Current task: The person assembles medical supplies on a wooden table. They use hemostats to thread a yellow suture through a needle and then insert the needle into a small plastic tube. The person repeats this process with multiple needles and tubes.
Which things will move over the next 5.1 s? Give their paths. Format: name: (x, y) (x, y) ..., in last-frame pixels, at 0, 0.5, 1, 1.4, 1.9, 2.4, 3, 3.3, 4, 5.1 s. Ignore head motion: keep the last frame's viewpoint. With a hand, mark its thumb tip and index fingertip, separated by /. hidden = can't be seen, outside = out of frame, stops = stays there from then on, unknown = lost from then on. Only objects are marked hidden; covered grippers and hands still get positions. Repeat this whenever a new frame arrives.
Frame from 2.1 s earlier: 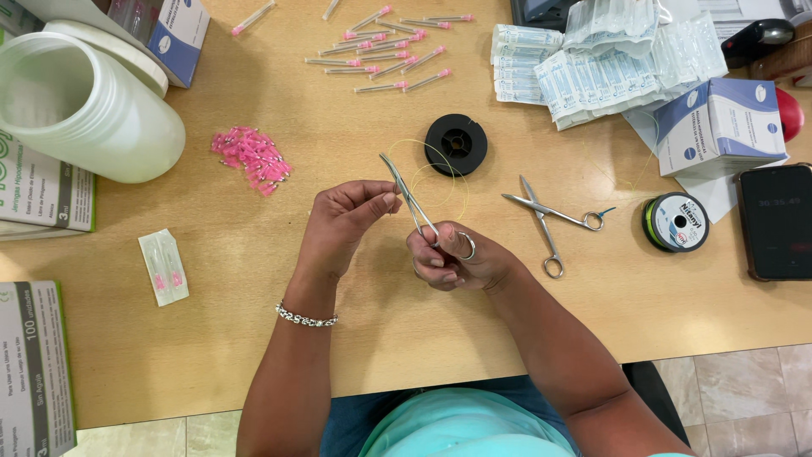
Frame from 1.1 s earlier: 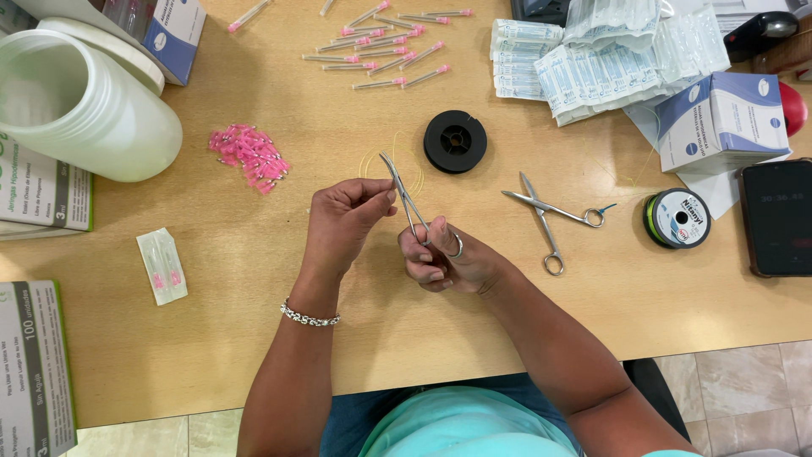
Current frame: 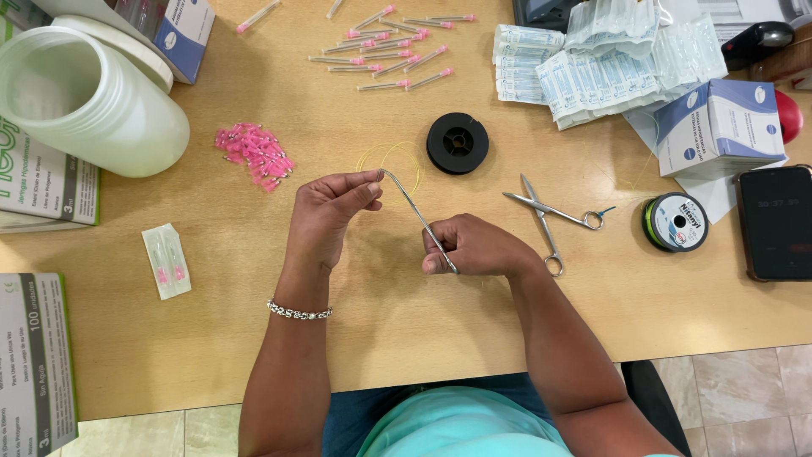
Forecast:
steel hemostat: (420, 218) (420, 219) (419, 219) (419, 220) (419, 220) (420, 218) (455, 247) (478, 235) (482, 243) (482, 243)
yellow suture with needle: (387, 169) (387, 173) (388, 174) (388, 174) (387, 176) (388, 173) (385, 163) (391, 165) (417, 205) (434, 223)
left hand: (379, 187)/(380, 172) (385, 194)/(386, 180) (385, 196)/(386, 183) (384, 198)/(386, 185) (384, 200)/(386, 184) (385, 200)/(386, 184) (371, 179)/(378, 164) (382, 183)/(387, 175) (414, 216)/(416, 210) (433, 238)/(445, 208)
right hand: (419, 270)/(441, 260) (421, 272)/(437, 266) (418, 271)/(437, 268) (417, 275)/(441, 269) (419, 273)/(442, 268) (418, 268)/(440, 265) (479, 296)/(485, 250) (504, 265)/(499, 240) (420, 190)/(422, 191) (449, 188)/(445, 189)

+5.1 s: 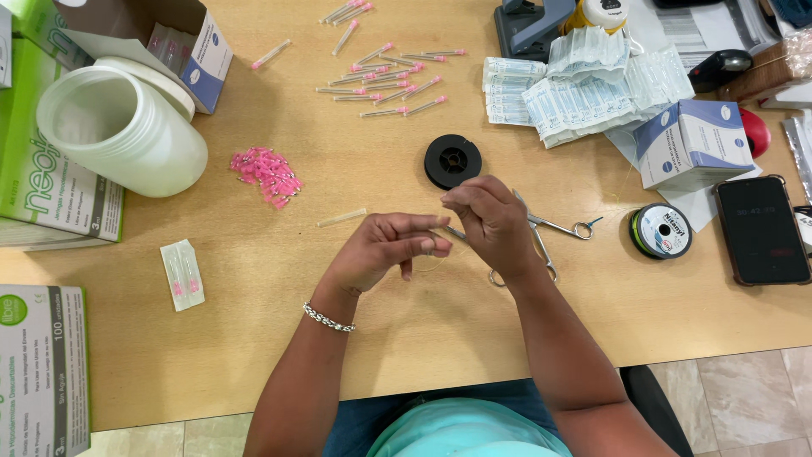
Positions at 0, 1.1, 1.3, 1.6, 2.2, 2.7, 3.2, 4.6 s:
yellow suture with needle: (435, 231) (403, 197) (438, 230) (409, 196) (416, 199) (426, 204) (431, 232) (430, 211)
left hand: (434, 245)/(445, 218) (405, 211)/(405, 180) (429, 252)/(439, 226) (410, 215)/(411, 186) (415, 216)/(419, 191) (419, 220)/(424, 207) (430, 248)/(426, 221) (424, 218)/(423, 211)
right hand: (448, 198)/(445, 199) (429, 224)/(428, 230) (450, 202)/(445, 209) (426, 227)/(428, 230) (424, 221)/(422, 225) (436, 213)/(433, 218) (431, 246)/(424, 195) (441, 204)/(439, 205)

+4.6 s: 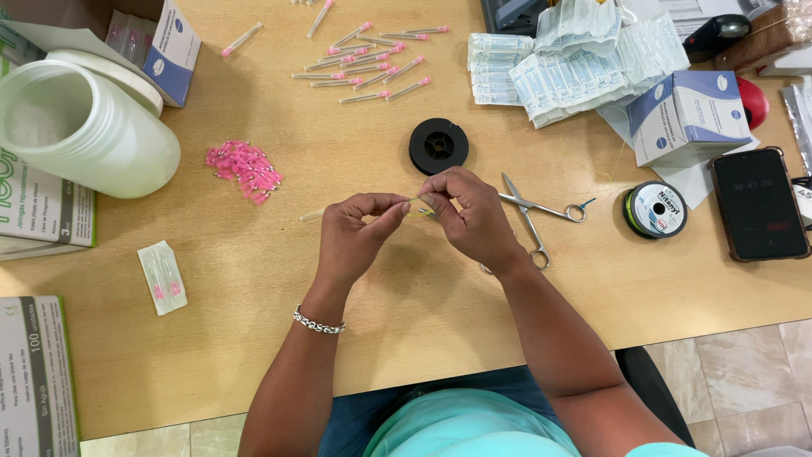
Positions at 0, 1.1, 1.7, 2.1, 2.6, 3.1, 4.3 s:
yellow suture with needle: (414, 199) (394, 213) (368, 257) (392, 214) (443, 160) (430, 178) (421, 188)
clear plastic tube: (324, 212) (324, 212) (324, 212) (334, 208) (376, 155) (409, 180) (407, 192)
left hand: (408, 206)/(407, 199) (402, 215)/(399, 209) (367, 259)/(365, 256) (355, 219)/(339, 202) (374, 165)/(380, 153) (414, 186)/(417, 171) (414, 190)/(409, 164)
right hand: (424, 191)/(423, 193) (399, 219)/(394, 214) (373, 253)/(371, 256) (395, 208)/(393, 210) (453, 154)/(448, 156) (440, 172)/(438, 175) (432, 180)/(431, 179)

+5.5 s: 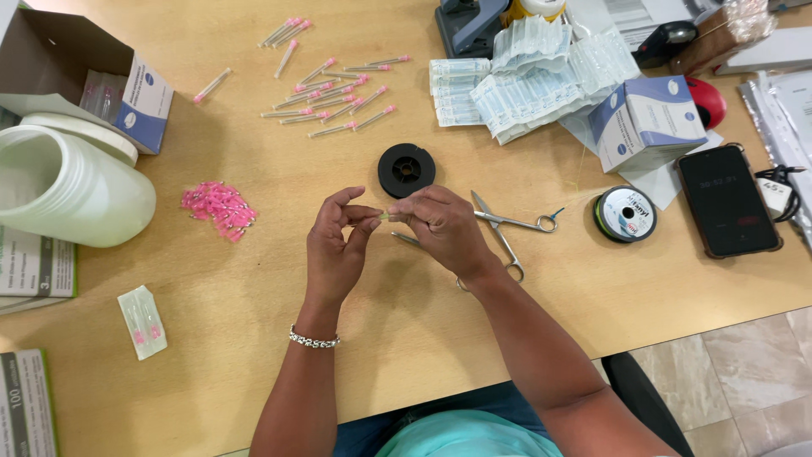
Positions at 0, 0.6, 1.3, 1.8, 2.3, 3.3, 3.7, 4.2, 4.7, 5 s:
yellow suture with needle: (386, 216) (399, 214) (395, 214) (394, 221) (397, 234) (394, 234) (383, 234) (379, 217) hidden hidden
clear plastic tube: (373, 217) (381, 218) (376, 222) (378, 229) (381, 240) (384, 238) (367, 242) (362, 232) hidden hidden
left hand: (376, 221)/(362, 188) (378, 218)/(377, 201) (376, 217)/(387, 212) (388, 226)/(387, 226) (391, 241)/(390, 238) (390, 239)/(387, 234) (386, 233)/(389, 232) (380, 217)/(385, 209) (21, 187)/(35, 180) (30, 124)/outside
right hand: (391, 212)/(390, 211) (389, 236)/(387, 184) (390, 229)/(389, 189) (393, 241)/(388, 201) (393, 249)/(386, 226) (396, 236)/(396, 230) (386, 235)/(386, 236) (379, 216)/(382, 214) (384, 215)/(379, 212) (380, 216)/(375, 212)

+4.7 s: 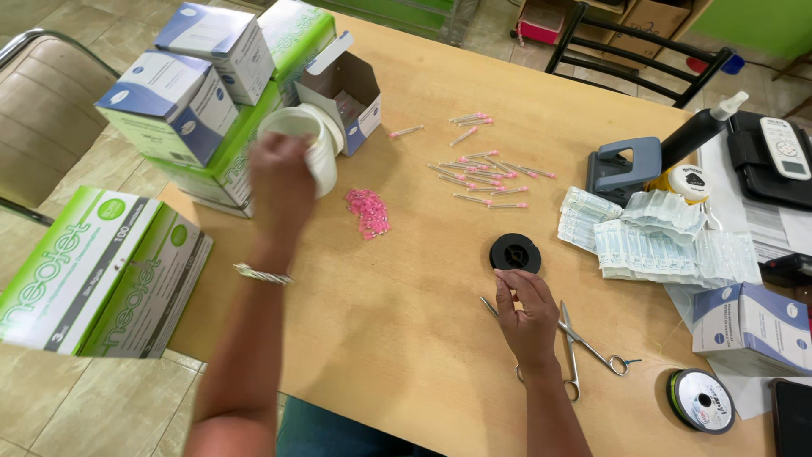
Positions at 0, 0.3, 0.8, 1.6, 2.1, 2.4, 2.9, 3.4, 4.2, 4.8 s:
black thread spool: (515, 256) (515, 256) (515, 256) (515, 256) (515, 256) (515, 256) (515, 256) (515, 256) (515, 259) (491, 270)
capped needle with pink hub: (406, 131) (406, 131) hidden hidden (474, 295) (475, 296) (471, 305) (461, 303) (449, 301) (448, 302)
left hand: (299, 145)/(306, 144) (321, 112)/(315, 91) (402, 144)/(407, 133) (474, 305)/(472, 305) (469, 307)/(466, 316) (471, 308)/(466, 318) (475, 319)/(453, 324) (471, 311)/(471, 314) (458, 310)/(463, 293) (471, 280)/(477, 263)
right hand: (501, 279)/(499, 275) (495, 279)/(493, 274) (504, 278)/(502, 271) (486, 286)/(481, 276) (483, 288)/(468, 284) (481, 291)/(468, 286) (476, 308)/(466, 296) (490, 295)/(484, 281) (491, 268)/(540, 239) (468, 296)/(523, 253)

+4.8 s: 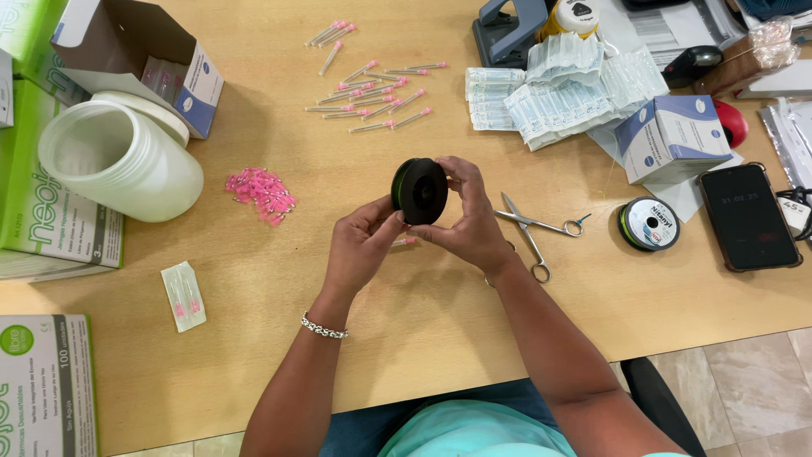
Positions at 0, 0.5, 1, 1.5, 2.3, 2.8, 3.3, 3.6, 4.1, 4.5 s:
black thread spool: (420, 192) (429, 197) (472, 176) (654, 204) (637, 209) (484, 173) (506, 152) (498, 154) (473, 158) (451, 157)
left hand: (402, 214)/(400, 193) (381, 206)/(391, 191) (302, 184)/(309, 178) (155, 128)/(165, 131) unknown
right hand: (406, 232)/(442, 160) (430, 208)/(436, 178) (475, 189)/(493, 159) (658, 220)/(651, 195) (643, 217)/(642, 203) (492, 179)/(502, 173) (509, 164)/(520, 149) (501, 162)/(514, 156) (477, 160)/(483, 160) (459, 172)/(463, 158)

